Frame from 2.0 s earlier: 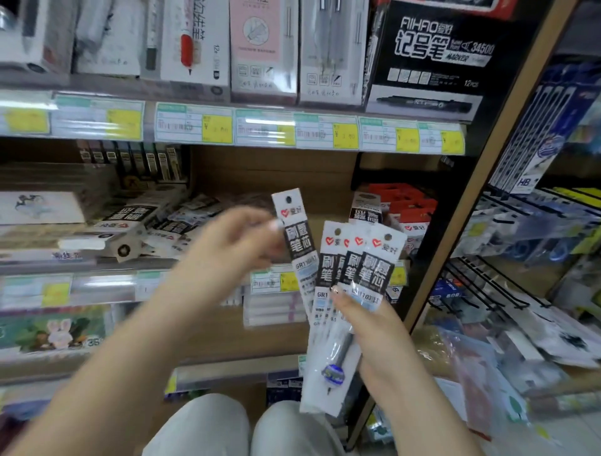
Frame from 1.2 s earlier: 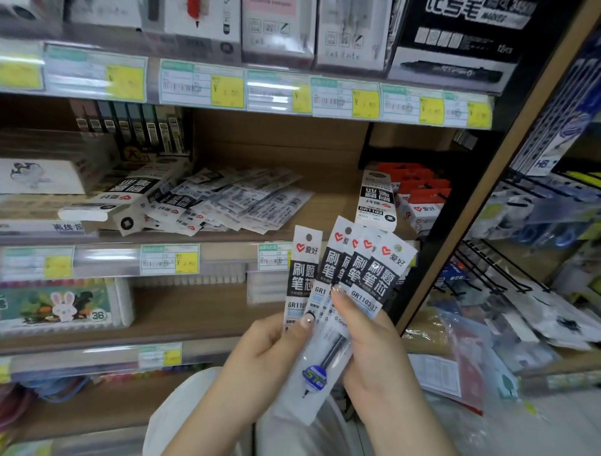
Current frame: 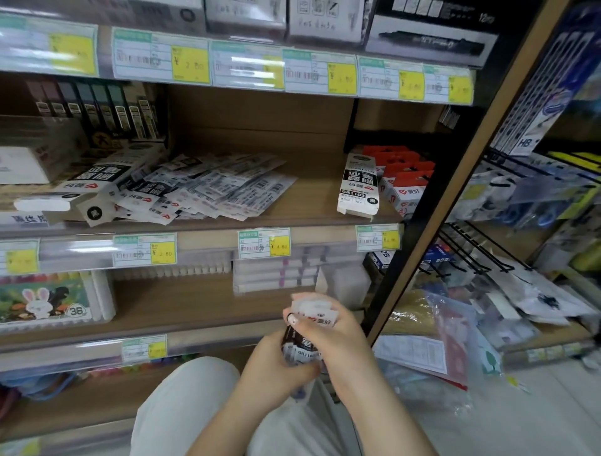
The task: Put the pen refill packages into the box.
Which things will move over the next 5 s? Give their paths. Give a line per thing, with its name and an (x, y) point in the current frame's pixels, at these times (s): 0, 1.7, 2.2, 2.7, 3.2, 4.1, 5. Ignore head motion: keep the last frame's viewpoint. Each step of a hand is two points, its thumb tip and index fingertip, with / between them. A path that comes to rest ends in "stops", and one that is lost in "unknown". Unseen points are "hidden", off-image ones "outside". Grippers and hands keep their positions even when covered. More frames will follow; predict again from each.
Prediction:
bunch of pen refill packages: (306, 338) (398, 301) (359, 340) (347, 345) (345, 342) (412, 245) (333, 272)
white and black pen refill box: (360, 184) (280, 293) (284, 364) (296, 356) (303, 348) (309, 353) (317, 349)
left hand: (316, 364)/(320, 346) (247, 249)/(237, 274) (282, 304)/(256, 329) (282, 333)/(275, 310) (303, 368)/(312, 347) (311, 346)/(309, 345) (313, 335)/(313, 337)
right hand: (287, 318)/(287, 298) (386, 259)/(405, 250) (318, 297)/(336, 290) (305, 291)/(325, 292) (305, 283)/(324, 285) (450, 130)/(466, 166) (300, 224)/(332, 233)

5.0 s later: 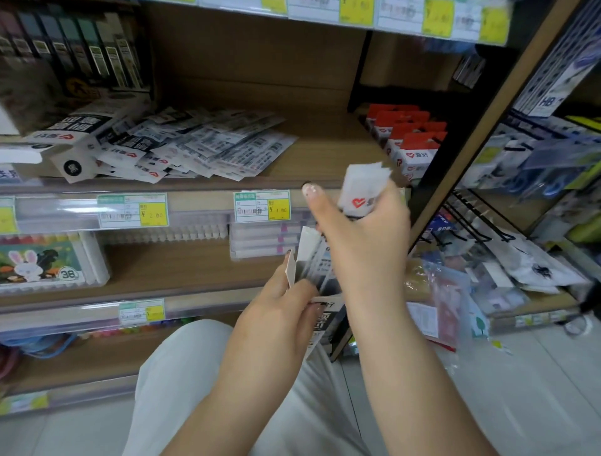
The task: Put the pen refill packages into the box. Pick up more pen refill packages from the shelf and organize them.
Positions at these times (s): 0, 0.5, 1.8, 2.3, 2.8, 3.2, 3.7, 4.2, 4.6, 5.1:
bunch of pen refill packages: (338, 235) (321, 275) hidden hidden hidden hidden hidden hidden hidden hidden
white and black pen refill box: (317, 315) (313, 311) (371, 151) (342, 150) (346, 143) stops
bunch of pen refill packages: hidden hidden hidden hidden hidden (262, 125) (259, 122) (253, 108) (250, 104) (261, 177)
left hand: (313, 301)/(313, 303) (312, 296)/(317, 288) (376, 208)/(386, 158) (263, 164)/(263, 158) (267, 164)/(247, 146) (282, 169)/(250, 161) (247, 150)/(245, 147) (221, 131)/(212, 112) (237, 126)/(215, 122) (230, 193)/(218, 198)
right hand: (302, 183)/(339, 193) (301, 249)/(304, 253) (392, 172)/(384, 133) (375, 178)/(378, 154) (362, 174)/(384, 139) (397, 180)/(411, 132) (412, 174)/(422, 130) (414, 169)/(426, 126) (408, 173)/(420, 129) (288, 188)/(316, 94)

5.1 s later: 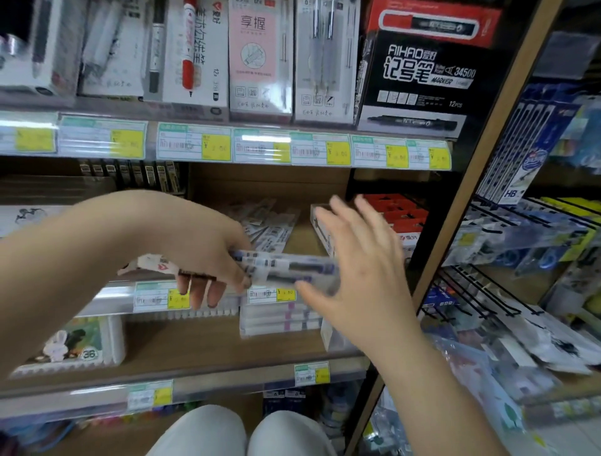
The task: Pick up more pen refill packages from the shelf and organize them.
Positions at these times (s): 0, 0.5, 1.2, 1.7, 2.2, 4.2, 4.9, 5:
bunch of pen refill packages: (272, 269) (313, 281) (321, 288) (370, 269) (370, 271) (320, 311) (352, 295) (351, 296)
few pen refill packages: hidden hidden hidden (281, 223) (289, 218) (330, 433) (310, 391) (307, 395)
left hand: (247, 283)/(237, 287) (299, 216)/(285, 203) (326, 266)/(333, 298) (286, 245)/(266, 237) (277, 235)/(276, 233) (294, 267)/(299, 286) (305, 335)/(339, 366) (306, 337)/(338, 368)
right hand: (293, 279)/(313, 211) (314, 296)/(310, 311) (310, 300)/(297, 294) (357, 276)/(342, 277) (355, 277)/(343, 275) (307, 339)/(296, 342) (342, 301)/(333, 293) (338, 302)/(330, 290)

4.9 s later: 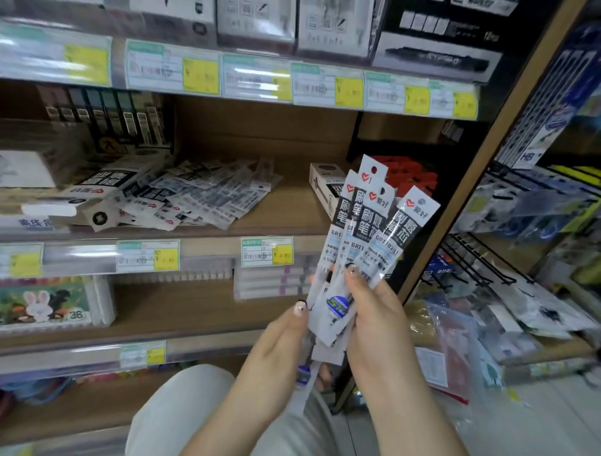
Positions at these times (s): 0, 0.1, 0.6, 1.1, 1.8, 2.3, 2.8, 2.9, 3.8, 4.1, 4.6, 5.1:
bunch of pen refill packages: (357, 259) (356, 259) (368, 251) (321, 275) (332, 275) (330, 277) (325, 275) (322, 276) (318, 276) (318, 277) (321, 327) (315, 351)
few pen refill packages: (308, 357) (306, 362) (290, 291) hidden hidden hidden hidden hidden hidden hidden hidden hidden
left hand: (304, 300)/(340, 333) (305, 302)/(340, 334) (281, 311)/(295, 334) (281, 309)/(291, 331) (285, 321)/(267, 354) (293, 321)/(278, 349) (301, 320)/(301, 332) (298, 317)/(297, 338) (305, 322)/(322, 317) (318, 339)/(334, 315) (298, 374)/(306, 359) (308, 392)/(311, 360)
right hand: (344, 265)/(335, 256) (340, 265)/(333, 252) (344, 265)/(336, 245) (302, 291)/(295, 272) (319, 291)/(311, 273) (319, 294)/(311, 275) (320, 297)/(303, 271) (318, 297)/(302, 269) (315, 297)/(301, 271) (315, 307)/(297, 279) (278, 339)/(317, 300) (290, 334)/(306, 308)

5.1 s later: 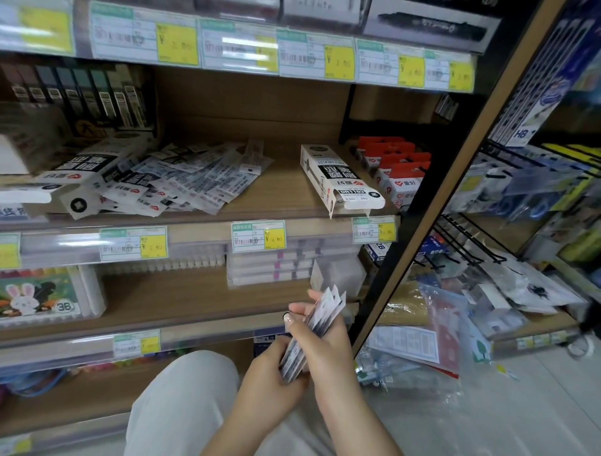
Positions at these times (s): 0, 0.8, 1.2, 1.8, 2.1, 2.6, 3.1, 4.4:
white and black pen refill box: (336, 180) (336, 180) (352, 166) (298, 348) (308, 363) (310, 364) (311, 360) (321, 370)
bunch of pen refill packages: (310, 334) (428, 260) (441, 271) (411, 289) (362, 316) (364, 313) (369, 310) (371, 257)
left hand: (304, 374)/(307, 343) (341, 213)/(338, 159) (335, 144)/(361, 127) (296, 274)/(260, 301) (308, 297)/(283, 319) (297, 329)/(295, 330) (304, 395)/(302, 350) (333, 363)/(318, 346)
right hand: (284, 319)/(300, 292) (389, 241)/(388, 238) (410, 253)/(390, 256) (378, 277)/(374, 268) (320, 314)/(319, 305) (324, 304)/(324, 301) (333, 296)/(331, 290) (327, 262)/(321, 256)

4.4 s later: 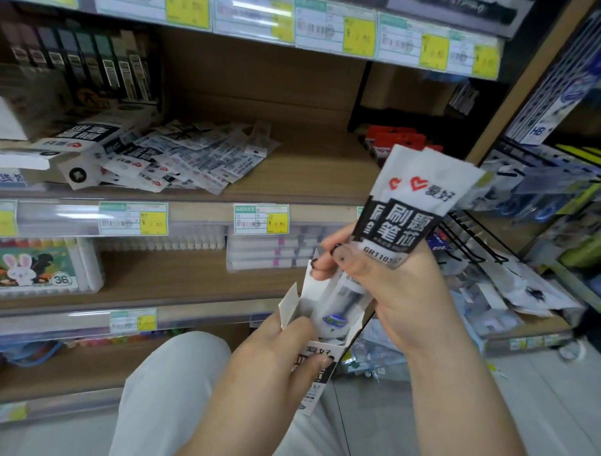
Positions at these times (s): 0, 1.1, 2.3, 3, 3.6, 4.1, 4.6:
white and black pen refill box: (317, 357) (321, 359) (346, 95) (315, 151) (322, 153) (326, 152) (327, 153)
bunch of pen refill packages: (380, 244) (332, 308) hidden hidden hidden hidden hidden
bunch of pen refill packages: hidden hidden hidden (250, 135) (262, 144) (267, 148) (263, 136)
left hand: (331, 351)/(318, 333) (327, 341)/(325, 325) (311, 173)/(344, 98) (266, 164)/(268, 139) (227, 177)/(236, 160) (268, 167)/(268, 144) (252, 158)/(248, 153)
right hand: (333, 247)/(328, 240) (323, 308)/(332, 310) (411, 104)/(411, 110) (328, 207)/(318, 211) (350, 206)/(339, 210) (352, 206)/(342, 213) (351, 166)/(341, 176)

